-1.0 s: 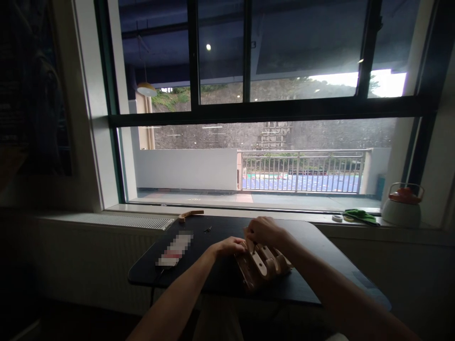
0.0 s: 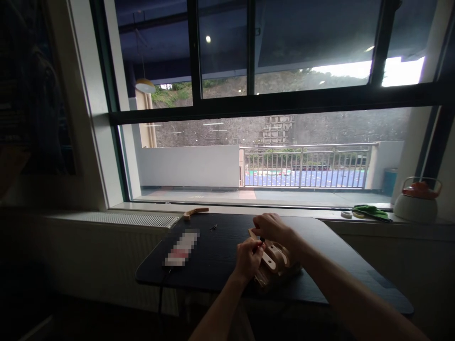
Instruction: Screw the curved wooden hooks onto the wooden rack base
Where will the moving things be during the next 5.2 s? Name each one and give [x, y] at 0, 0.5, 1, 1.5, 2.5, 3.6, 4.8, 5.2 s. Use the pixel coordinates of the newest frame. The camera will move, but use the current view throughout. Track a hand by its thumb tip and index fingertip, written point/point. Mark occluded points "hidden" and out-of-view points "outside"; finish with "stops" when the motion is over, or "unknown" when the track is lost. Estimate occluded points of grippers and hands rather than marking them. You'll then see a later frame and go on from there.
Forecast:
right hand: [255, 230]/[259, 230] [259, 222]/[262, 228] [256, 224]/[260, 228] [254, 227]/[257, 227] [257, 222]/[260, 227] [256, 226]/[261, 229] [262, 224]/[265, 226] [257, 225]/[261, 227]

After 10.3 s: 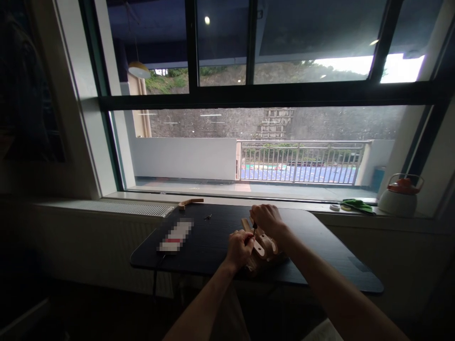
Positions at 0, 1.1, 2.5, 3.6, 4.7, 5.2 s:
left hand: [253, 237]/[255, 238] [253, 236]/[255, 240] [253, 236]/[255, 241] [253, 236]/[256, 240] [254, 237]/[256, 241] [242, 238]/[244, 231]
right hand: [252, 210]/[255, 215] [248, 216]/[249, 216] [248, 215]/[250, 216] [247, 215]/[251, 215] [248, 216]/[250, 216] [252, 220]/[253, 220]

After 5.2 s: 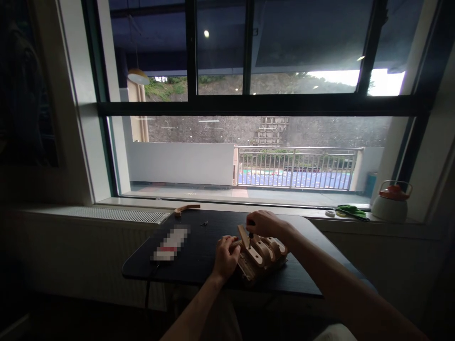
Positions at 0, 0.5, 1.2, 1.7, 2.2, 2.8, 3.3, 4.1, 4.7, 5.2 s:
wooden rack with curved hooks: [262, 256] [262, 256] [262, 256] [262, 256] [260, 257] [265, 254] [269, 252] [255, 233] [257, 238] [257, 239]
small black screwdriver: [251, 234] [253, 232] [251, 232] [250, 231] [254, 233] hidden hidden [265, 258] hidden hidden
left hand: [239, 245]/[241, 238] [240, 247]/[241, 240] [240, 247]/[240, 240] [240, 247]/[241, 240] [242, 248]/[237, 248] [247, 239]/[241, 232] [255, 245]/[247, 240] [247, 240]/[241, 224] [247, 249]/[245, 235] [249, 247]/[247, 235]
right hand: [249, 227]/[250, 227] [250, 223]/[255, 224] [248, 224]/[250, 223] [248, 221]/[252, 223] [253, 233]/[254, 234] [266, 234]/[267, 239] [269, 233]/[270, 237] [266, 255]/[261, 246] [267, 255]/[259, 249] [269, 258]/[259, 249]

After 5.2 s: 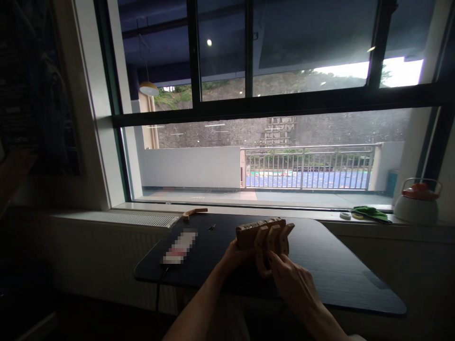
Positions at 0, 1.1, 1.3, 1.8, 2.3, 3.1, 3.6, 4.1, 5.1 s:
right hand: [277, 264]/[266, 254] [273, 253]/[267, 252] [271, 256]/[266, 255] [272, 249]/[268, 251] [269, 256]/[265, 255] [267, 253]/[262, 252] [279, 251]/[272, 245] [271, 282]/[262, 278] [280, 266]/[273, 261]

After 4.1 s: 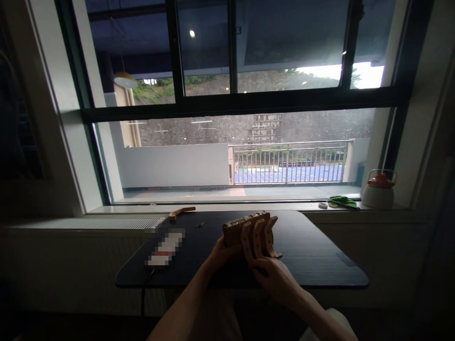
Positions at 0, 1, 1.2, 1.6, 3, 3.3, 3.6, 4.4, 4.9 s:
small black screwdriver: hidden [272, 261] [271, 260] hidden [264, 255] [265, 254] [263, 265] hidden hidden
right hand: [256, 271]/[248, 269] [264, 256]/[258, 252] [264, 257]/[256, 253] [256, 271]/[247, 269] [258, 252]/[251, 245] [258, 251]/[252, 244] [257, 259]/[248, 252] [258, 250]/[251, 247] [261, 242]/[255, 242]

